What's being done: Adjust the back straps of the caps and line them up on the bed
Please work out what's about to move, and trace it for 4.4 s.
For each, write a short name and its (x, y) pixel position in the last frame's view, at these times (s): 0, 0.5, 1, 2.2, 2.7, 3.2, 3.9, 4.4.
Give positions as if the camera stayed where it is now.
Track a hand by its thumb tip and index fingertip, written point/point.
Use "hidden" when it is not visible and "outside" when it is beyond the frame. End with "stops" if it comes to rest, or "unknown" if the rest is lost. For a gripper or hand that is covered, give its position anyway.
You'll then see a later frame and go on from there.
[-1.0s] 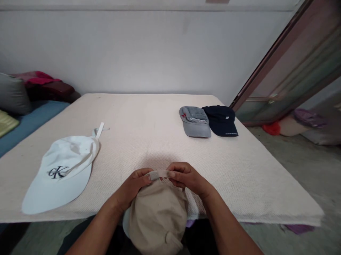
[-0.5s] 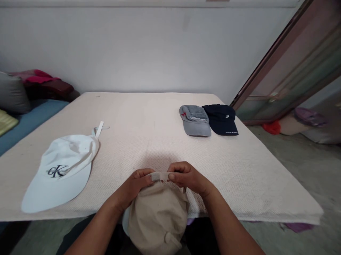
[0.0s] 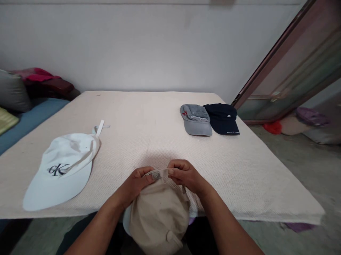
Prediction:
left hand: (158, 175)/(159, 177) (158, 177)/(158, 178) (159, 175)/(159, 176) (160, 178)/(160, 179) (160, 178)/(160, 179) (160, 182)/(160, 177) stops
right hand: (167, 170)/(171, 176) (168, 171)/(170, 177) (165, 169)/(168, 175) (164, 178)/(167, 180) (165, 173)/(165, 179) (166, 176)/(165, 173) (165, 177)/(162, 173) (169, 176)/(172, 178)

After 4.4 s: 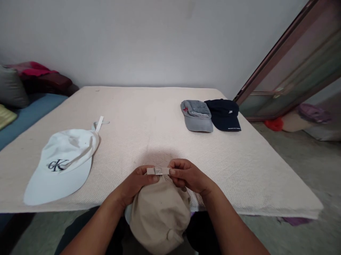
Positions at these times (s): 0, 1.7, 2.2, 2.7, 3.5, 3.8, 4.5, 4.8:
beige baseball cap: (160, 212) (162, 216) (164, 218) (163, 219) (164, 219) (165, 217) (162, 199) (163, 197)
right hand: (170, 172)/(172, 174) (163, 176)/(162, 174) (162, 179)/(162, 176) (161, 184)/(160, 179) (159, 184)/(159, 179) (162, 176)/(160, 174) (176, 152)/(175, 156) (176, 150)/(174, 154)

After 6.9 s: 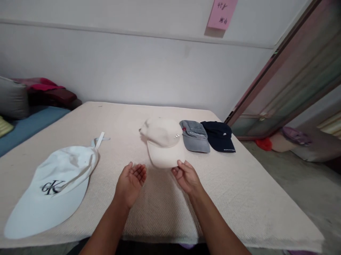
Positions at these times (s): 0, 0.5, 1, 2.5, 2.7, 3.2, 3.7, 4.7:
beige baseball cap: (164, 141) (169, 132) stops
white CK logo cap: (55, 186) (55, 186) (55, 186) (65, 183) (60, 185) (121, 184) (131, 218) (168, 244)
left hand: (134, 165)/(139, 166) (140, 169)/(141, 168) (138, 171)/(138, 170) (43, 200)/(19, 201) (27, 198)/(27, 196) (76, 203)/(87, 185) (99, 203)/(109, 185) (165, 197)/(169, 199)
right hand: (177, 161)/(178, 158) (174, 143)/(176, 143) (175, 147)/(178, 148) (138, 177)/(138, 175) (130, 183)/(129, 181) (146, 163)/(135, 166) (153, 206)/(147, 196) (182, 192)/(183, 199)

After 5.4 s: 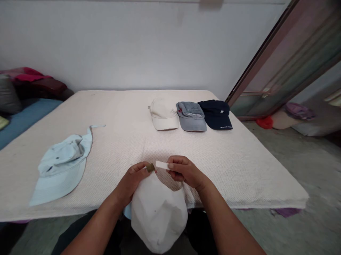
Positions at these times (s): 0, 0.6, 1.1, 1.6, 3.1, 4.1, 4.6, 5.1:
white CK logo cap: (159, 210) (159, 213) (158, 214) (158, 215) (160, 214) (162, 217) (163, 217) (165, 215)
left hand: (153, 168)/(153, 171) (155, 171)/(155, 174) (156, 174)/(156, 178) (157, 175)/(155, 180) (157, 176)/(157, 174) (160, 179)/(156, 180) (161, 182)/(162, 176) (161, 173)/(161, 176)
right hand: (168, 165)/(171, 170) (166, 170)/(169, 175) (166, 173)/(169, 177) (165, 172)/(167, 175) (166, 174)/(168, 175) (163, 174)/(165, 176) (160, 176)/(157, 173) (163, 173)/(161, 171)

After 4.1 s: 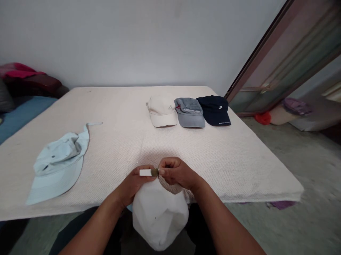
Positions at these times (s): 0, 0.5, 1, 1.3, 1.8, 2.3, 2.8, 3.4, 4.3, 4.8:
white CK logo cap: (160, 212) (161, 213) (163, 211) (146, 173) (198, 156) (234, 151) stops
pale blue baseball cap: (59, 164) (59, 164) (59, 164) (59, 164) (59, 164) (59, 164) (59, 164) hidden (68, 162) (101, 203)
left hand: (158, 176)/(153, 177) (159, 178)/(160, 173) (158, 170)/(159, 172) (123, 146)/(131, 141) (161, 152)/(166, 150) (164, 156)/(167, 154) (134, 149)/(134, 148) unknown
right hand: (160, 171)/(162, 173) (157, 173)/(155, 169) (161, 170)/(159, 168) (186, 164)/(176, 165) (233, 147)/(227, 144) (263, 152)/(258, 151) (193, 156)/(190, 154) (124, 175)/(121, 177) (122, 171)/(121, 174) (133, 158)/(133, 162)

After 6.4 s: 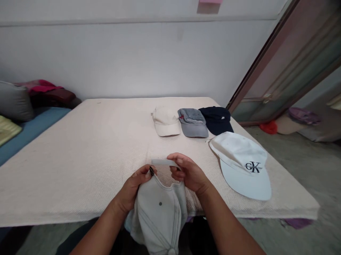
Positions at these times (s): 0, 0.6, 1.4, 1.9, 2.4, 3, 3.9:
left hand: (153, 174)/(155, 172) (158, 177)/(162, 176) (155, 181)/(155, 177) (155, 179)/(154, 178) (154, 177)/(153, 177) (157, 181)/(156, 181) (158, 178)/(157, 178)
right hand: (175, 163)/(170, 159) (162, 169)/(163, 171) (166, 172)/(169, 174) (169, 170)/(172, 172) (168, 170)/(172, 172) (168, 177)/(169, 181) (164, 175)/(167, 182)

